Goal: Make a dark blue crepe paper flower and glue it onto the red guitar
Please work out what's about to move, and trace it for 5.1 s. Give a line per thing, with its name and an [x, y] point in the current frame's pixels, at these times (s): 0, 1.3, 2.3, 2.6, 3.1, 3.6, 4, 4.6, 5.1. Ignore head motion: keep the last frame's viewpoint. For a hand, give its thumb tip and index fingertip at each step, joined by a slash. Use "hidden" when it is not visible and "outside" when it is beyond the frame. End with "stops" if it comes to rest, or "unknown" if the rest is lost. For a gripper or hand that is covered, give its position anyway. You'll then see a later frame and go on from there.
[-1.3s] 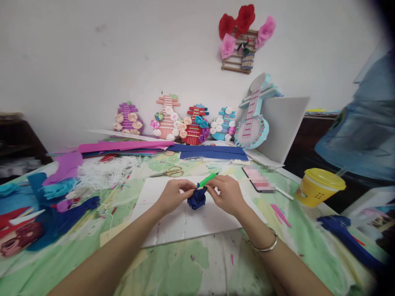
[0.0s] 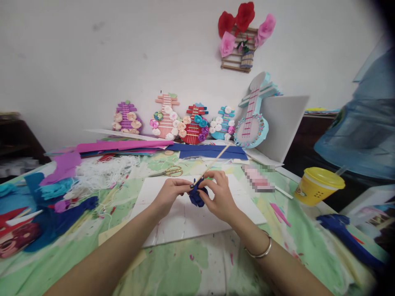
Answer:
dark blue crepe paper flower: [197, 195] [202, 197] [199, 201] [198, 204] [197, 206] [197, 203] stops
thin wooden stick: [214, 162] [222, 166] [220, 180] [222, 183] [222, 184] [222, 186] [221, 183] [218, 180] [221, 185]
left hand: [194, 188]/[196, 188] [197, 189]/[199, 189] [197, 194]/[196, 191] [196, 196]/[196, 192] [197, 196]/[196, 194] [198, 194]/[197, 191] stops
right hand: [201, 190]/[200, 188] [202, 192]/[205, 191] [201, 194]/[201, 192] [202, 190]/[201, 188] [202, 188]/[201, 190] [203, 190]/[200, 189] [203, 184]/[204, 187] [210, 176]/[207, 184] [205, 181]/[203, 187]

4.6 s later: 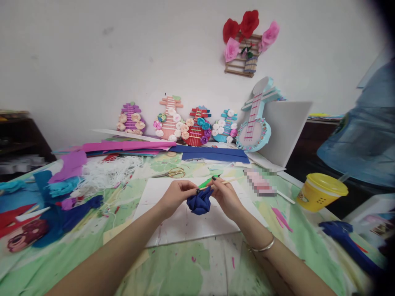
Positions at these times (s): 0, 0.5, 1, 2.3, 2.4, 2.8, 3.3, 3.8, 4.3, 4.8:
thin wooden stick: [221, 183] [224, 188] [226, 191] [222, 187] stops
left hand: [201, 192]/[200, 193] [201, 194]/[199, 194] [202, 198]/[199, 195] [194, 195]/[199, 190] [194, 194]/[199, 189] [198, 192]/[198, 190] [199, 199]/[199, 193] [196, 201]/[199, 191] [199, 202]/[199, 193] [200, 192]/[198, 190]
right hand: [212, 179]/[210, 187] [208, 184]/[205, 189] [206, 189]/[205, 192] [203, 193]/[206, 193] [203, 193]/[206, 193] [203, 193]/[208, 193] [202, 197]/[205, 196] [204, 195]/[206, 194] stops

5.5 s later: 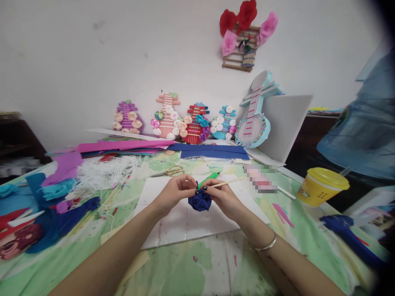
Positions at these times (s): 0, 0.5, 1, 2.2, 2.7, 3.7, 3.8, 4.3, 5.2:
dark blue crepe paper flower: [200, 201] [200, 201] [199, 202] [199, 201] [198, 202] [200, 210] [199, 210] [200, 212] [199, 213]
left hand: [200, 191]/[196, 187] [199, 193]/[194, 190] [195, 195]/[193, 193] [196, 193]/[194, 191] [196, 191]/[196, 193] [197, 205]/[197, 204] [197, 206]/[196, 204] [197, 208]/[197, 206] [198, 211]/[195, 207]
right hand: [203, 189]/[203, 190] [204, 190]/[203, 190] [203, 193]/[202, 191] [204, 192]/[203, 190] [203, 195]/[202, 192] [201, 192]/[203, 195] [201, 192]/[203, 196] [200, 195]/[201, 198] [199, 201]/[199, 200]

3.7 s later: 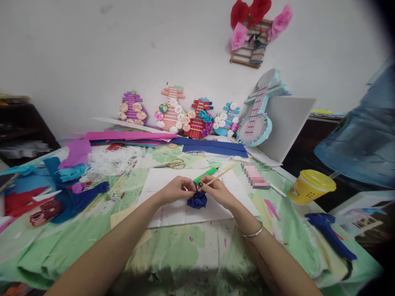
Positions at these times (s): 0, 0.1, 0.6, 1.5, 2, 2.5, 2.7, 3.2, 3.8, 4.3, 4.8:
thin wooden stick: [217, 177] [217, 177] [218, 177] [219, 179] [219, 180] [218, 181] [219, 181] [222, 176] [231, 163] [226, 158] [215, 158]
left hand: [195, 195]/[195, 194] [195, 195]/[195, 194] [196, 198]/[195, 195] [196, 200]/[194, 197] [195, 202]/[193, 200] [194, 202]/[190, 193] [193, 202]/[187, 192] [194, 199]/[186, 189] [195, 196]/[194, 184] [195, 199]/[195, 187] [197, 190]/[196, 189]
right hand: [199, 184]/[201, 187] [199, 184]/[201, 188] [198, 187]/[199, 189] [198, 191]/[197, 191] [198, 193]/[197, 192] [198, 194]/[198, 192] [198, 194]/[198, 191] [204, 184]/[206, 182] [218, 169]/[219, 172] [259, 157]/[238, 161] [215, 173]/[223, 174]

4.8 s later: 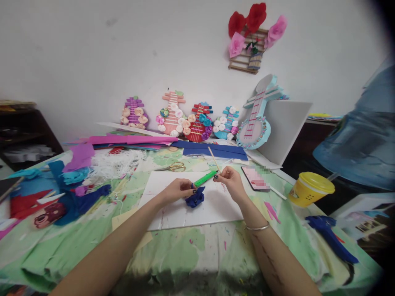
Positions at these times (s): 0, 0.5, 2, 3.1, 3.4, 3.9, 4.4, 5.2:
thin wooden stick: [215, 161] [203, 172] [199, 177] [201, 175] [197, 180] [193, 183] [197, 186] [199, 186]
left hand: [197, 193]/[197, 192] [198, 194]/[200, 188] [200, 190]/[198, 190] [199, 192]/[196, 186] [200, 194]/[198, 189] [197, 191]/[198, 186] [196, 184]/[195, 188] [195, 186]/[196, 186]
right hand: [215, 175]/[223, 177] [202, 185]/[204, 186] [200, 193]/[204, 191] [203, 195]/[203, 186] [200, 198]/[203, 190] [206, 184]/[208, 194] [206, 185]/[206, 190] [205, 184]/[204, 186]

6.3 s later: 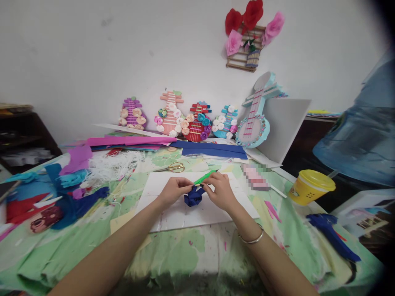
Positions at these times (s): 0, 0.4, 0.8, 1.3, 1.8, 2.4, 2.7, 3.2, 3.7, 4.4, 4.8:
dark blue crepe paper flower: [193, 197] [196, 199] [196, 199] [196, 201] [197, 204] [197, 202] [195, 191] [201, 191] stops
thin wooden stick: [198, 187] [200, 188] [199, 189] [200, 190] [199, 189] [201, 188] [201, 168] [202, 164] [199, 164] [195, 163] [195, 164]
left hand: [195, 187]/[195, 187] [197, 193]/[197, 190] [198, 193]/[197, 190] [199, 193]/[198, 194] [199, 196]/[198, 200] [198, 195]/[197, 197] [195, 185]/[195, 185] [200, 188]/[197, 187] stops
right hand: [204, 184]/[202, 186] [199, 186]/[207, 190] [199, 187]/[207, 188] [197, 191]/[204, 189] [200, 192]/[202, 191] [205, 185]/[205, 186] [202, 184]/[204, 185] stops

